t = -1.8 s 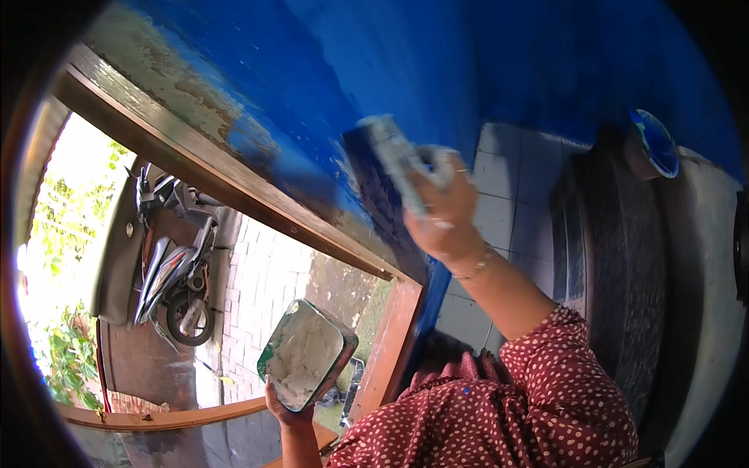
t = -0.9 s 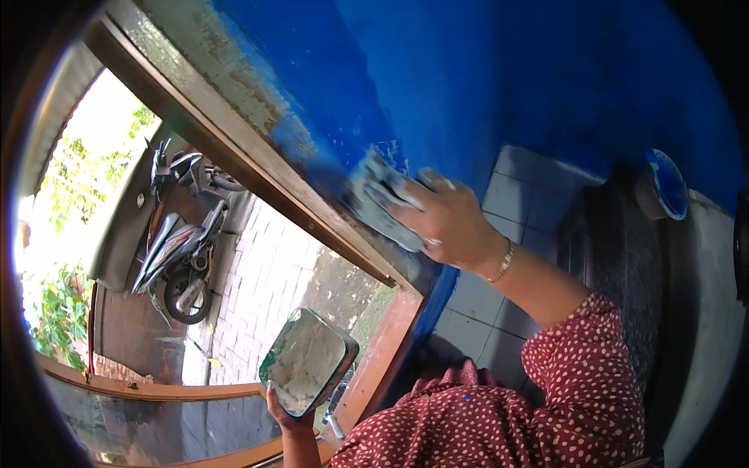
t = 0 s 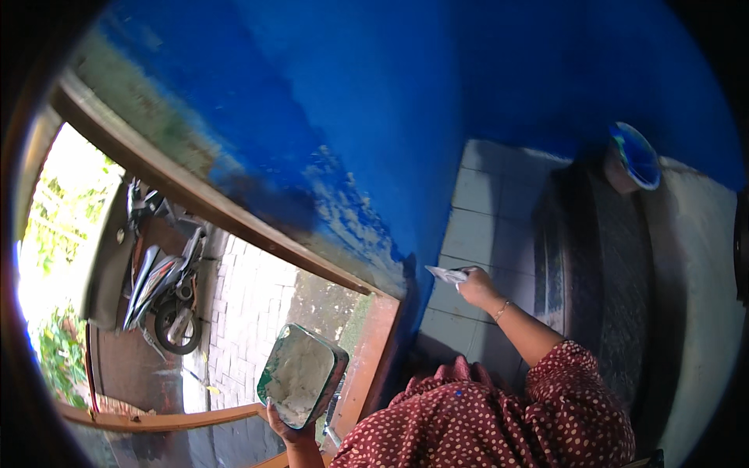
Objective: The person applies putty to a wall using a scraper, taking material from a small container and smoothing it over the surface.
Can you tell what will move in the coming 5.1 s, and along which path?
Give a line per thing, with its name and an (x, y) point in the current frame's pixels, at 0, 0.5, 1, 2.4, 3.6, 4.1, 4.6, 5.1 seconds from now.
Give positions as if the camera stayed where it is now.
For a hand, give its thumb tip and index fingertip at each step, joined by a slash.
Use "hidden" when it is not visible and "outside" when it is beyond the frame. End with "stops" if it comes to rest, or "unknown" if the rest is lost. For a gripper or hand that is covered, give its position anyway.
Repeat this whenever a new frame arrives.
green plastic putty container: (301, 377) (364, 349) (393, 344) (337, 388) (335, 373) stops
flat putty-covered scraper: (447, 275) (556, 285) (568, 308) (447, 286) (454, 291) (463, 300) (488, 302) (475, 309)
left hand: (269, 401)/(280, 376) (312, 369)/(331, 351) (342, 354)/(362, 339) (299, 409)/(313, 388) (295, 396)/(309, 373) stops
right hand: (459, 281)/(452, 272) (567, 304)/(556, 284) (584, 313)/(567, 298) (445, 305)/(448, 298) (458, 312)/(455, 296) (475, 314)/(474, 298) (490, 314)/(486, 310) (477, 314)/(473, 314)

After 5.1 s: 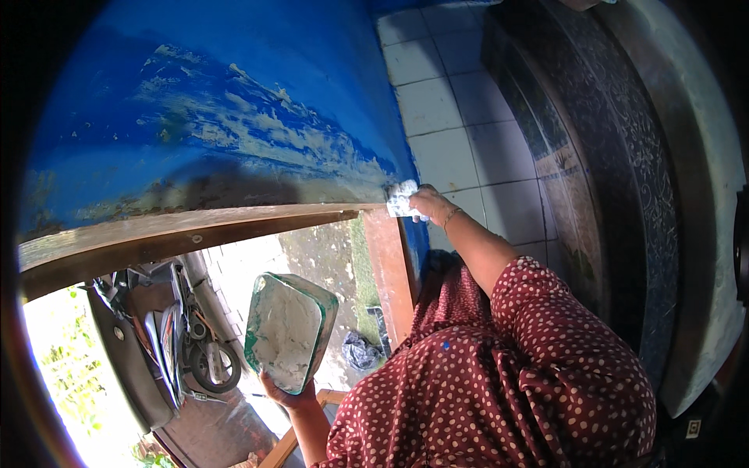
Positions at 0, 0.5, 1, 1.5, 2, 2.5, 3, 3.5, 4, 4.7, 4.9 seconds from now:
green plastic putty container: (289, 332) (283, 329) (282, 331) (281, 321) (274, 330) (277, 331) (282, 343) (299, 347) (311, 346) (321, 347) (320, 339)
flat putty-covered scraper: (403, 199) (358, 211) (342, 220) (373, 213) (348, 227) (379, 217) (384, 213) (380, 217) (389, 210) (426, 232) (392, 212)
left hand: (262, 370)/(270, 342) (255, 368)/(264, 338) (256, 369)/(264, 341) (252, 359)/(262, 329) (246, 369)/(256, 340) (248, 371)/(259, 342) (251, 381)/(262, 354) (266, 384)/(277, 357) (268, 381)/(281, 352) (292, 373)/(304, 355) (301, 369)/(309, 350)
right hand: (407, 203)/(405, 205) (368, 230)/(364, 215) (351, 244)/(354, 233) (384, 233)/(385, 229) (366, 249)/(361, 237) (392, 242)/(395, 241) (393, 237)/(397, 239) (389, 235)/(392, 236) (395, 216)/(399, 218) (437, 235)/(438, 234) (407, 219)/(400, 213)

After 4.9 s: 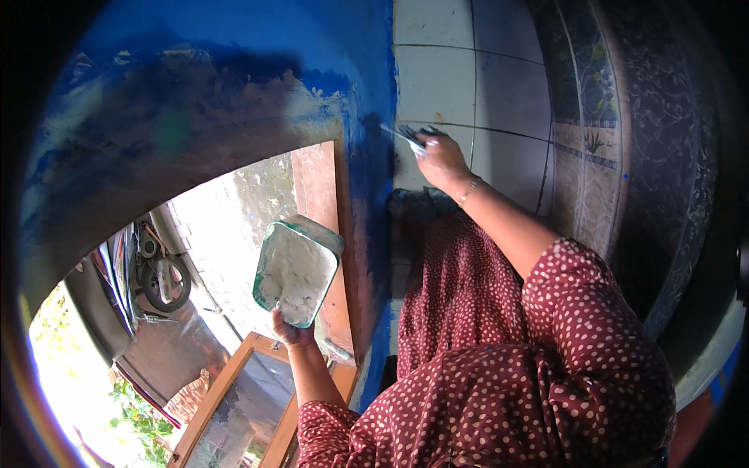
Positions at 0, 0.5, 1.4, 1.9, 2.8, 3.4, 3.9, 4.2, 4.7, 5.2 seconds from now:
green plastic putty container: (296, 271) (314, 268) (380, 269) (428, 254) (444, 246) (306, 227) (267, 200) (271, 208) (265, 218) (262, 207)
flat putty-covered scraper: (405, 138) (399, 235) (432, 269) (434, 244) (424, 265) (491, 280) (409, 260) (405, 263) (386, 277) (402, 222)
left hand: (276, 309)/(281, 282) (290, 306)/(295, 279) (322, 289)/(339, 267) (396, 265)/(394, 234) (407, 253)/(406, 228) (268, 276)/(271, 235) (264, 256)/(251, 217) (265, 254)/(252, 219) (244, 253)/(257, 214) (252, 258)/(259, 217)
right hand: (421, 150)/(413, 141) (407, 243)/(389, 230) (459, 275)/(451, 264) (445, 262)/(446, 263) (443, 269)/(441, 272) (513, 276)/(492, 254) (417, 267)/(412, 263) (411, 267)/(399, 262) (389, 278)/(381, 277) (407, 225)/(397, 216)

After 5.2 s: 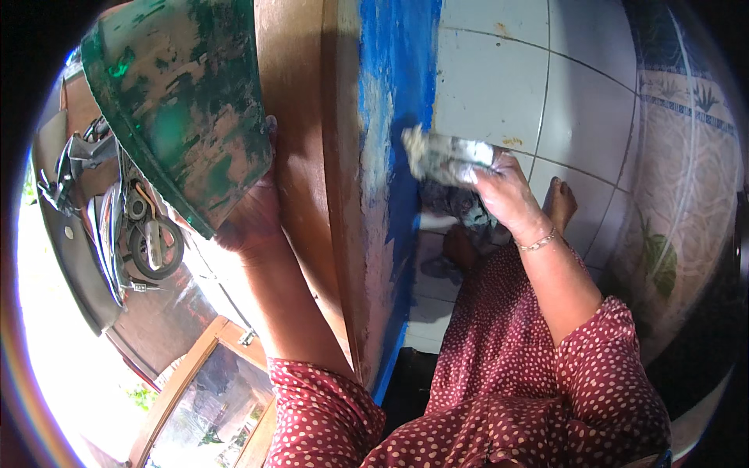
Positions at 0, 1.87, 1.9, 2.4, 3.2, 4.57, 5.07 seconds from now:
green plastic putty container: (181, 108) (167, 104) (166, 103) (162, 107) (162, 107) (162, 106) (164, 112)
flat putty-covered scraper: (451, 158) (390, 240) (392, 261) (434, 80) (384, 252) (450, 79) (424, 218)
left hand: (159, 207)/(174, 126) (160, 210)/(182, 125) (160, 210)/(182, 125) (163, 204)/(191, 119) (162, 199)/(191, 118) (161, 201)/(177, 126) (164, 212)/(177, 137)
right hand: (460, 164)/(443, 147) (394, 266)/(386, 235) (397, 284)/(387, 254) (436, 94)/(426, 85) (391, 288)/(382, 254) (449, 107)/(441, 83) (437, 233)/(418, 203)

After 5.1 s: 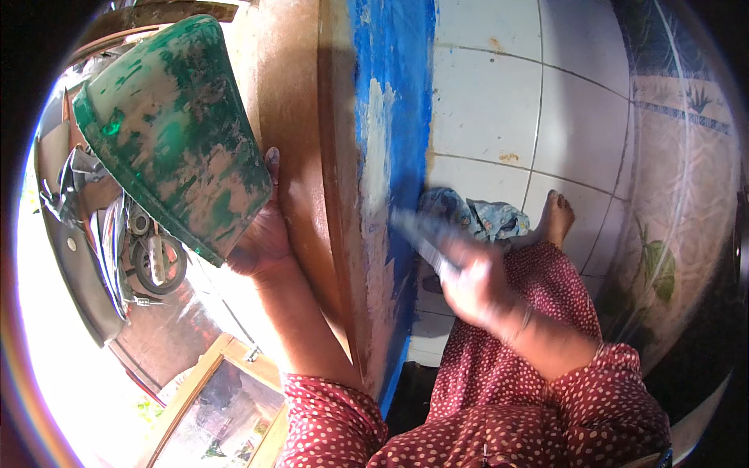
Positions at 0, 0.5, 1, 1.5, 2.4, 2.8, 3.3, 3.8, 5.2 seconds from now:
green plastic putty container: (173, 138) (179, 134) (178, 127) (187, 153) (190, 155) (191, 155) (197, 158) (202, 160) (209, 114)
flat putty-covered scraper: (424, 240) (424, 196) (410, 278) (399, 325) (451, 167) (419, 306) (409, 340) (418, 334) (520, 254)
left hand: (175, 234)/(187, 163) (179, 237)/(188, 162) (175, 238)/(185, 158) (179, 231)/(183, 146) unknown
right hand: (437, 253)/(418, 226) (435, 197)/(420, 177) (422, 295)/(399, 271) (407, 341)/(395, 322) (462, 196)/(459, 185) (429, 302)/(418, 290) (414, 340)/(410, 331) (422, 333)/(421, 331) (527, 271)/(518, 260)

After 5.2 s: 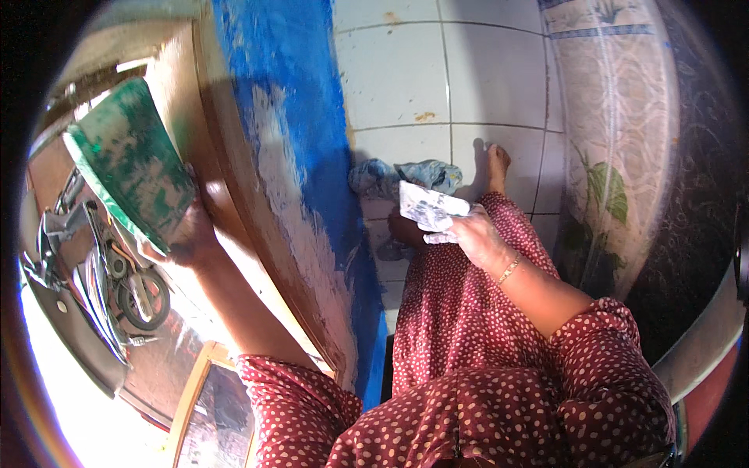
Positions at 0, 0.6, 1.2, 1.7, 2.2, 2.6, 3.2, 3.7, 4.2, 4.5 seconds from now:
green plastic putty container: (131, 166) (211, 194) (187, 81) hidden hidden outside outside outside outside outside
flat putty-covered scraper: (431, 207) (639, 208) hidden hidden hidden hidden hidden outside (446, 464) outside
left hand: (141, 238)/(135, 179) (147, 285)/(181, 203) (36, 256)/(136, 123) unknown
right hand: (442, 222)/(432, 214) (648, 232)/(635, 201) unknown

